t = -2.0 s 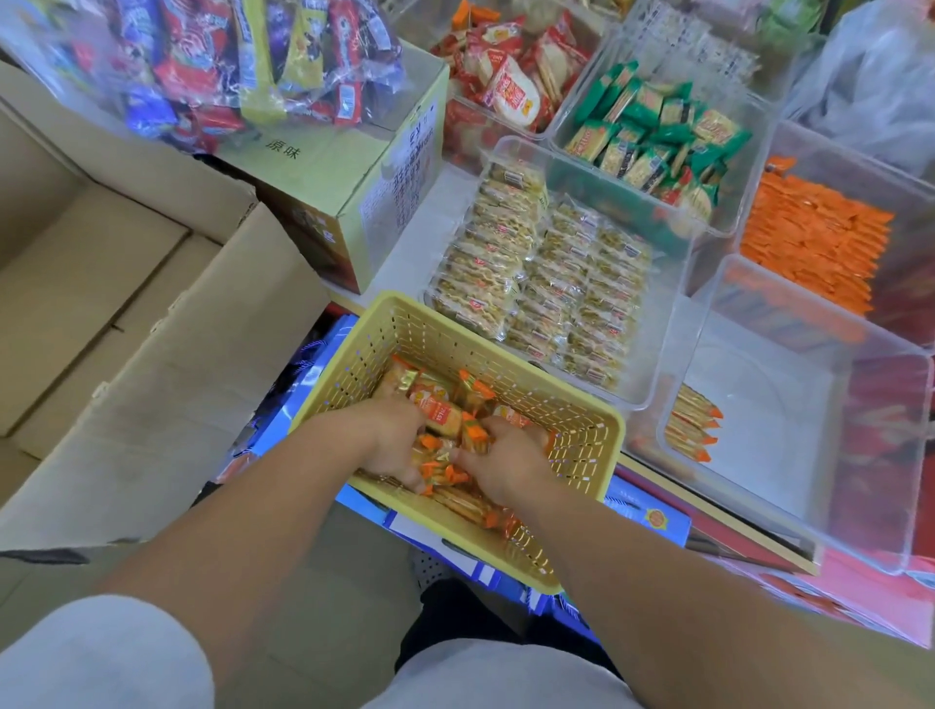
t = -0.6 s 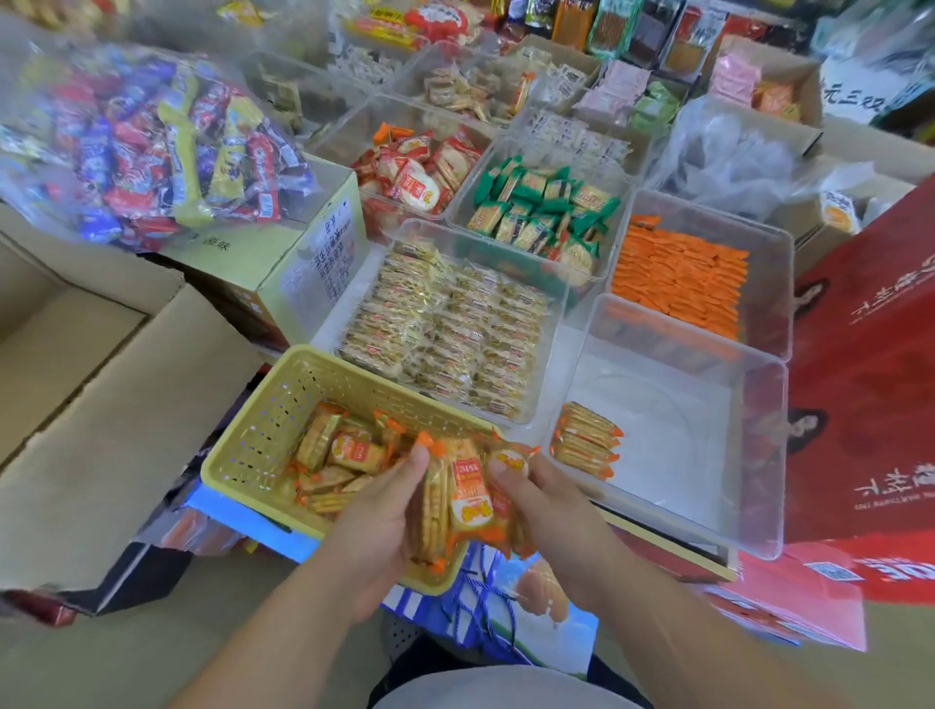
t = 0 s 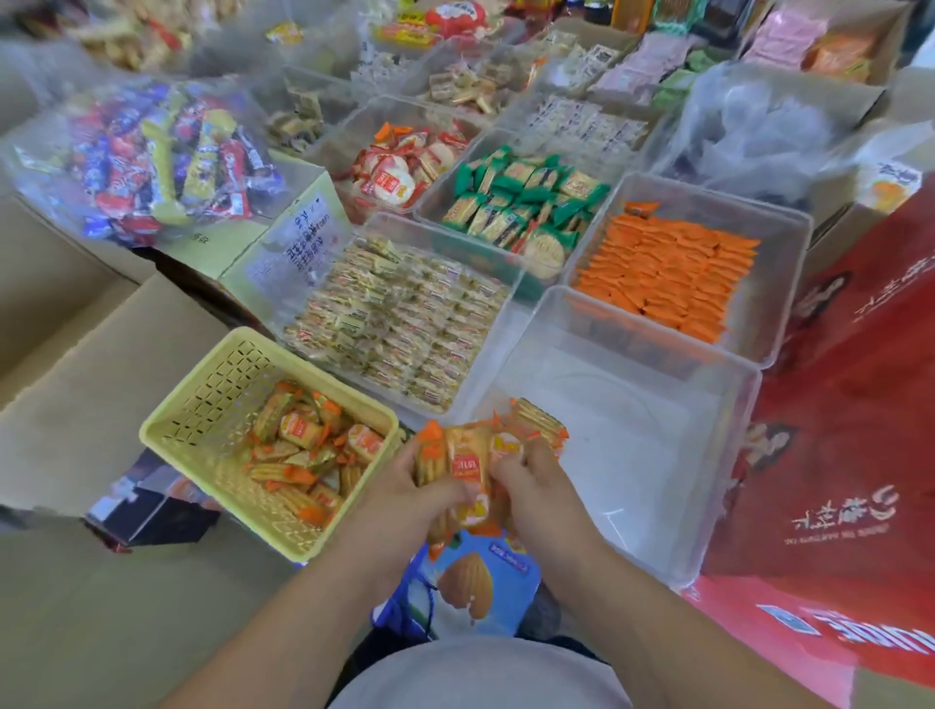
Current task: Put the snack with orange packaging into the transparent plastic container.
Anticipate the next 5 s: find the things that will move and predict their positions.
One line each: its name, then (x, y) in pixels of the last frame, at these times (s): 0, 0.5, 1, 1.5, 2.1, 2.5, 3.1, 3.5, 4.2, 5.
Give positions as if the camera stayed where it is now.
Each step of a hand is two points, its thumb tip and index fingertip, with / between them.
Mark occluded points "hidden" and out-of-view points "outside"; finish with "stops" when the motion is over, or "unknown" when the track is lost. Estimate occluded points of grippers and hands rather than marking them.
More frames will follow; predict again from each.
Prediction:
bunch of orange-wrapped biscuit packs: (476, 468) (488, 460) (493, 442) (507, 418) (571, 379) (544, 386) (543, 387) (551, 378) (557, 401) (560, 407)
orange-wrapped biscuit pack: (431, 475) (442, 468) (444, 452) (460, 427) (462, 399) (451, 416) (460, 406) (501, 388) (585, 364) (571, 379)
left hand: (484, 484)/(471, 436) (498, 469)/(486, 440) (491, 440)/(487, 442) (503, 412)/(496, 416) (495, 396)/(489, 377) (481, 407)/(471, 395) (457, 397)/(475, 381) (496, 388)/(495, 383) (569, 353)/(579, 353) (545, 394)/(568, 357)
right hand: (488, 449)/(482, 421) (528, 435)/(514, 399) (523, 414)/(505, 400) (495, 426)/(507, 396) (542, 391)/(597, 353) (525, 399)/(559, 362) (533, 394)/(554, 357) (555, 385)/(571, 361) (580, 402)/(564, 382) (567, 400)/(580, 373)

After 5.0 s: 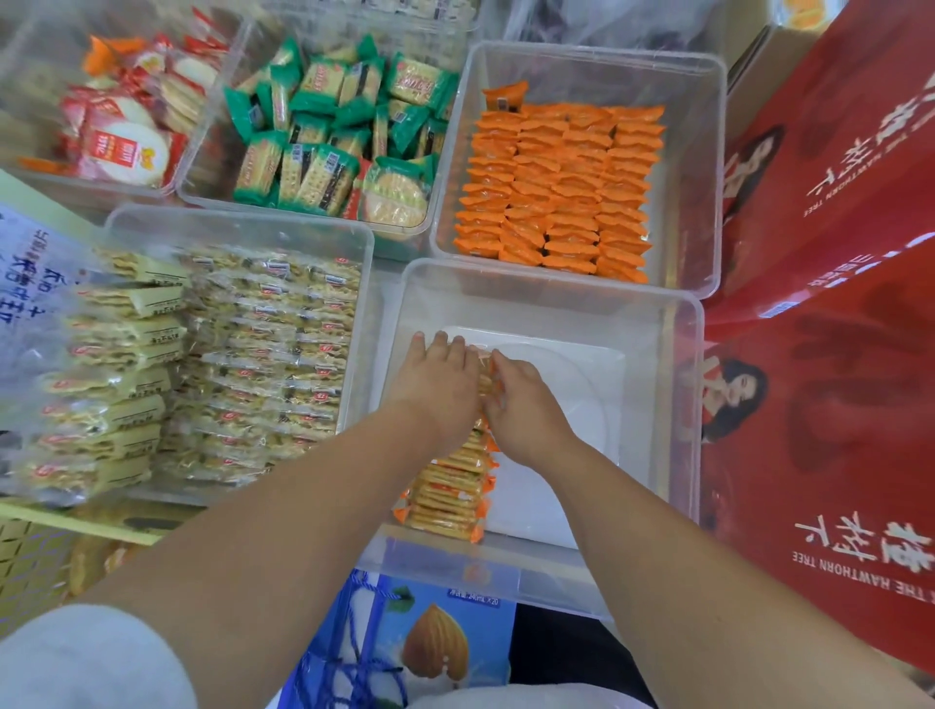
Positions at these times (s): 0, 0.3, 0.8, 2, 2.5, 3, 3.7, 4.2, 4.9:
bunch of orange-wrapped biscuit packs: (481, 402) (458, 391) (462, 412) stops
small stack of orange-wrapped biscuit packs: hidden hidden (77, 596) outside (173, 673) (430, 546) (522, 341) (490, 337) (484, 333)
left hand: (457, 398)/(471, 337) (407, 471)/(423, 426) (100, 635)/(71, 577) outside (141, 630)/(154, 623) (402, 496)/(401, 478) (494, 403)/(475, 337) (484, 396)/(470, 360) (452, 411)/(416, 324)
right hand: (486, 394)/(492, 349) (474, 398)/(492, 352) (163, 687)/(167, 606) outside/(25, 627) (205, 706)/(184, 617) (447, 597)/(432, 504) (536, 366)/(542, 328) (517, 365)/(514, 322) (513, 333)/(526, 323)

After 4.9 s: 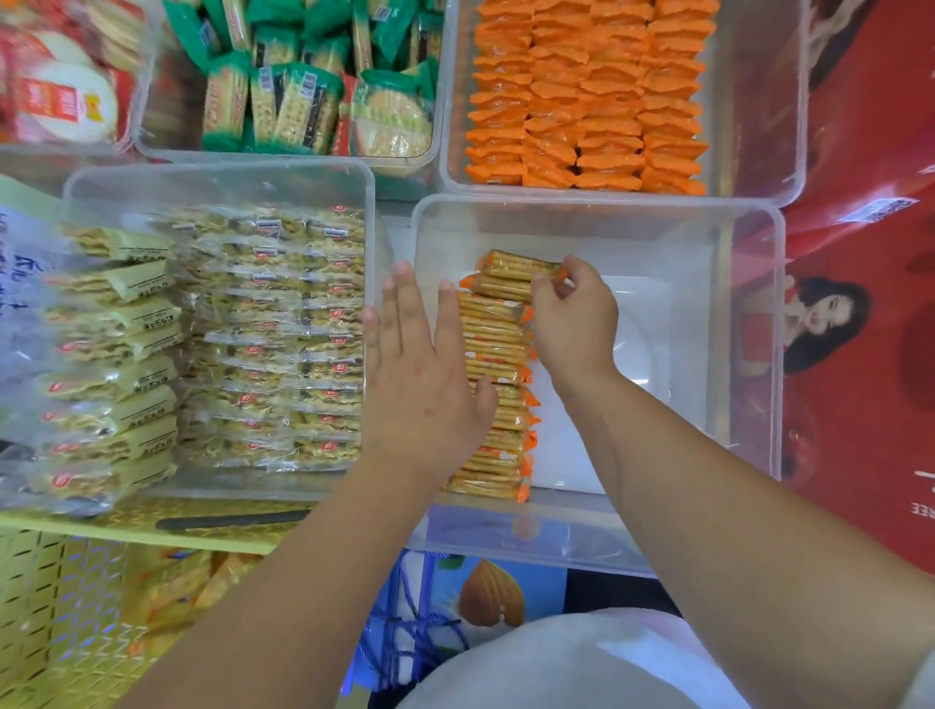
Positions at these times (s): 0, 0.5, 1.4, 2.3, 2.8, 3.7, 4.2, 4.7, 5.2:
small stack of orange-wrapped biscuit packs: (511, 276) (480, 273) (496, 275) (496, 283) stops
bunch of orange-wrapped biscuit packs: hidden hidden hidden (186, 673) (186, 673) (260, 602) (280, 607) (308, 606) (275, 618)
yellow plastic basket: (102, 607) (102, 607) (102, 607) (102, 607) (102, 607) outside (58, 689) (80, 670) (80, 669)
left hand: (487, 371)/(437, 276) (475, 371)/(437, 279) (472, 362)/(441, 281) (484, 519)/(415, 442) (494, 524)/(432, 435) (229, 672)/(236, 561) (244, 667)/(260, 544) (280, 683)/(312, 542) (241, 694)/(287, 553)
right hand: (546, 274)/(558, 260) (472, 328)/(503, 265) (458, 350)/(460, 272) (480, 427)/(497, 343) (474, 374)/(507, 357) (275, 680)/(274, 636) (290, 665)/(286, 618) (302, 661)/(297, 613) (278, 669)/(289, 604)

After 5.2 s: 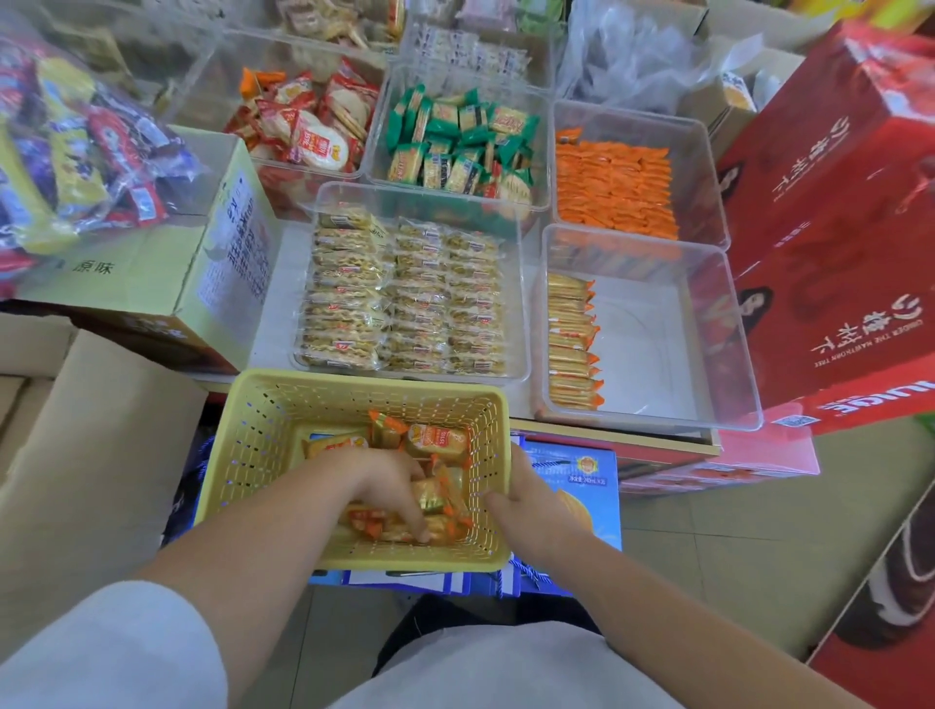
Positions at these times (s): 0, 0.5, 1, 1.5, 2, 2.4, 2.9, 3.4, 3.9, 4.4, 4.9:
bunch of orange-wrapped biscuit packs: (421, 512) (408, 526) (403, 529) (389, 537) (364, 528) (344, 516) (489, 450) (702, 413) (749, 373) (716, 337) (641, 394)
yellow plastic basket: (358, 469) (356, 483) (356, 493) (363, 501) stops
left hand: (427, 539)/(417, 471) (420, 553)/(406, 484) (411, 551)/(404, 488) (396, 548)/(407, 498) (370, 536)/(388, 494) (350, 467)/(349, 435) (403, 365)/(457, 385) (589, 340)/(588, 358) (710, 338)/(662, 350) (672, 316)/(642, 319) (613, 414)/(544, 360)
right hand: (486, 483)/(485, 446) (465, 485)/(499, 409) (472, 491)/(497, 418) (415, 543)/(425, 498) (372, 557)/(373, 490) (357, 551)/(377, 527) (505, 434)/(481, 443) (678, 409)/(627, 389) (689, 378)/(640, 358) (678, 351)/(656, 324) (623, 408)/(618, 361)

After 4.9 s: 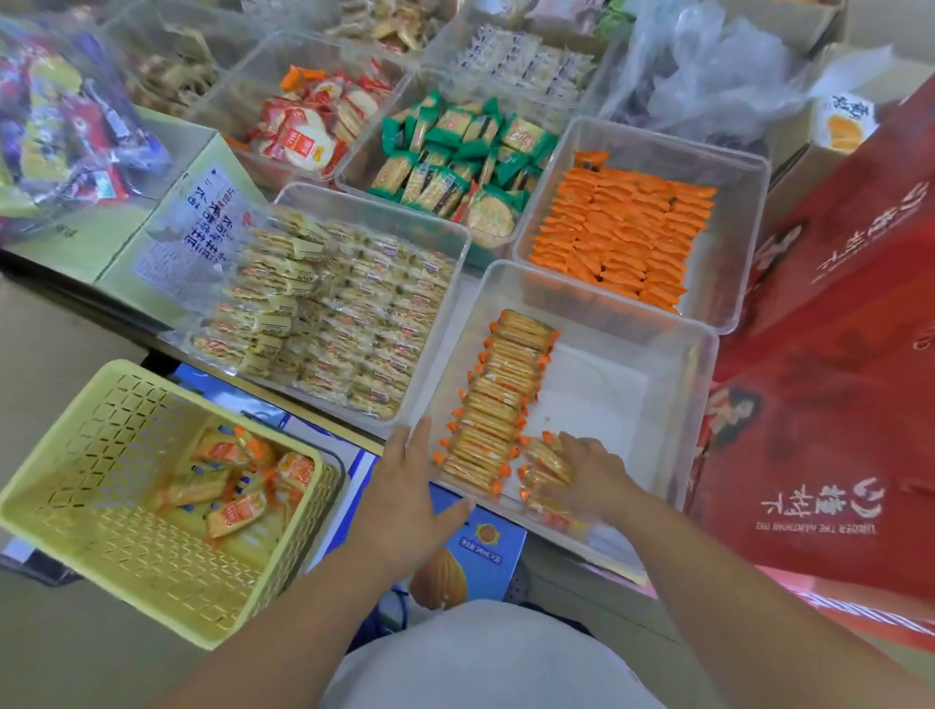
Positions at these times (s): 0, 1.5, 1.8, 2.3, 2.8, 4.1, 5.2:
bunch of orange-wrapped biscuit packs: (219, 490) (219, 490) (219, 490) (219, 490) (258, 484) (276, 510) (322, 530)
left hand: (474, 494)/(422, 409) (472, 500)/(413, 406) (473, 501)/(414, 407) (397, 496)/(384, 451) (207, 477)/(214, 420) (189, 524)/(199, 502) (289, 542)/(306, 526)
right hand: (532, 487)/(562, 430) (531, 475)/(533, 429) (531, 477)/(543, 430) (510, 475)/(541, 424) (292, 501)/(318, 446) (303, 519)/(306, 467) (301, 515)/(310, 464)

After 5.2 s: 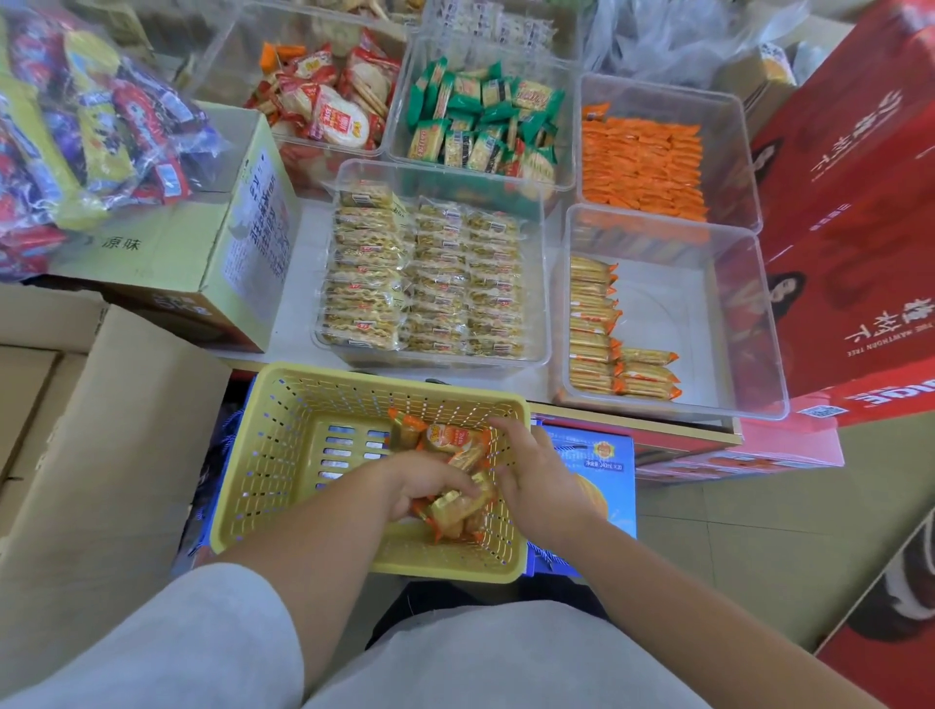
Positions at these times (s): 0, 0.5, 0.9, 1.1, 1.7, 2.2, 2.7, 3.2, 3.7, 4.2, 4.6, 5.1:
bunch of orange-wrapped biscuit packs: (454, 497) (463, 487) (455, 469) (471, 465) (479, 433) (651, 413) (690, 425) (689, 403) (660, 396) (657, 372) (672, 365) (661, 354)
left hand: (478, 497)/(475, 484) (482, 487)/(484, 468) (474, 464)/(479, 454) (485, 465)/(491, 452) (471, 421)/(468, 403) (651, 395)/(641, 368) (693, 403)/(708, 418) (683, 372)/(666, 354) (642, 361)/(640, 351) (637, 353)/(643, 322) (649, 319)/(680, 298) (651, 324)/(663, 321)
right hand: (503, 461)/(491, 416) (506, 457)/(491, 414) (473, 454)/(487, 407) (468, 516)/(493, 414) (550, 434)/(549, 424) (699, 376)/(659, 363) (695, 396)/(667, 369) (719, 367)/(650, 367) (674, 377)/(636, 363) (675, 333)/(632, 344) (685, 337)/(636, 309) (677, 334)/(646, 312)

